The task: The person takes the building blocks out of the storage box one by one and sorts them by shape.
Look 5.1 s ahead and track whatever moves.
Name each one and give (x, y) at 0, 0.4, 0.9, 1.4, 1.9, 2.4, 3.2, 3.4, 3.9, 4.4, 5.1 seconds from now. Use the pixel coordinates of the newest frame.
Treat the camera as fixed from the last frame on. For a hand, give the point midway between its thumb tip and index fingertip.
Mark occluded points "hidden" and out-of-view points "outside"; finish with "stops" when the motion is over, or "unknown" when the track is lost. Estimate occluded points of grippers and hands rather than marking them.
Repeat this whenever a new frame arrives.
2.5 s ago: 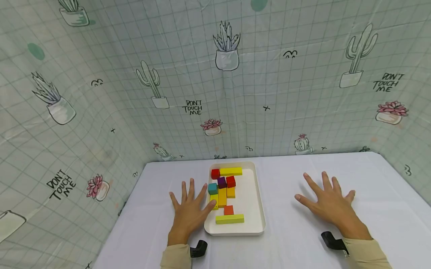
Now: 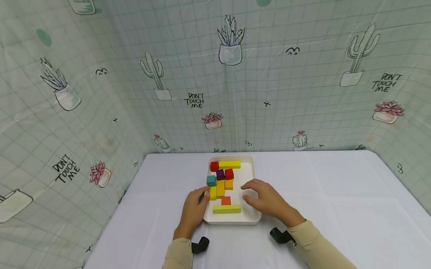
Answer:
long yellow block: (227, 209) (227, 209) (226, 209) (226, 209) (226, 211) (227, 210) (227, 197) (229, 192) (240, 188) (244, 183) (261, 179)
right hand: (244, 192) (237, 202) (233, 207) (235, 207) (235, 209) (237, 210) (236, 199) (236, 195) (242, 186) (246, 181) (261, 176)

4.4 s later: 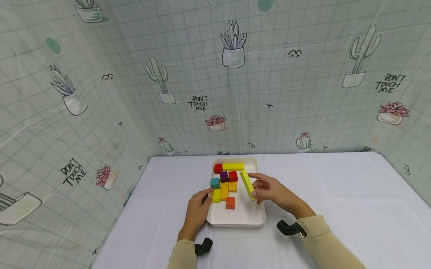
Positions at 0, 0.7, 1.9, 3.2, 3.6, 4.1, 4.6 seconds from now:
long yellow block: (248, 185) (265, 181) (273, 177) stops
right hand: (250, 183) (265, 177) (273, 173) (270, 175) (272, 177) (273, 177) (273, 171)

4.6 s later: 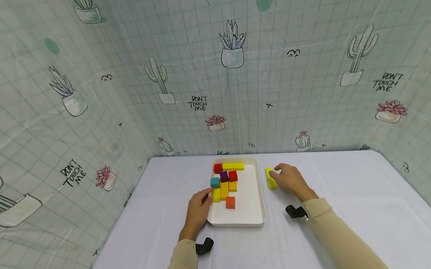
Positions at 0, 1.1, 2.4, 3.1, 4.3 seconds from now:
right hand: (273, 170) (240, 180) (233, 182) (234, 183) (236, 185)

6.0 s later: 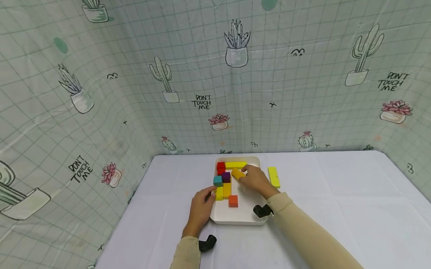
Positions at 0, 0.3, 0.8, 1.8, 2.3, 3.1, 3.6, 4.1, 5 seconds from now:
long orange block: (238, 175) (239, 172) (244, 168) (261, 167) (267, 170) (283, 173) (288, 171) (292, 173) (294, 173)
right hand: (242, 174) (244, 171) (248, 168) (260, 172) (264, 176) (276, 179) (284, 176) (291, 172) (293, 170)

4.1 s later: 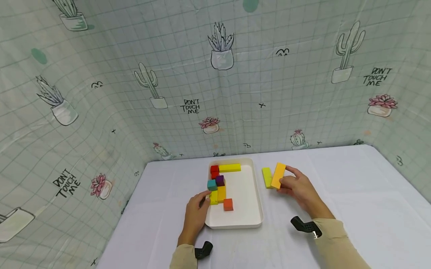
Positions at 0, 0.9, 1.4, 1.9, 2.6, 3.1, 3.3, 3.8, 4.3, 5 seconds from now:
right hand: (283, 171) (285, 169) (282, 170) (279, 170) (278, 173) (279, 174) (279, 172) (265, 164) (246, 171) (233, 178)

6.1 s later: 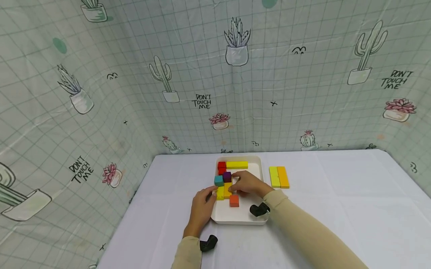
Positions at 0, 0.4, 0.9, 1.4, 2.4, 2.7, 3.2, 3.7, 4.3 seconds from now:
long orange block: (228, 190) (229, 190) (229, 190) (230, 189) (238, 184) (238, 181) (250, 174) (260, 178) (270, 178)
right hand: (231, 182) (232, 182) (230, 183) (231, 185) (238, 178) (240, 175) (252, 169) (262, 172) (272, 173)

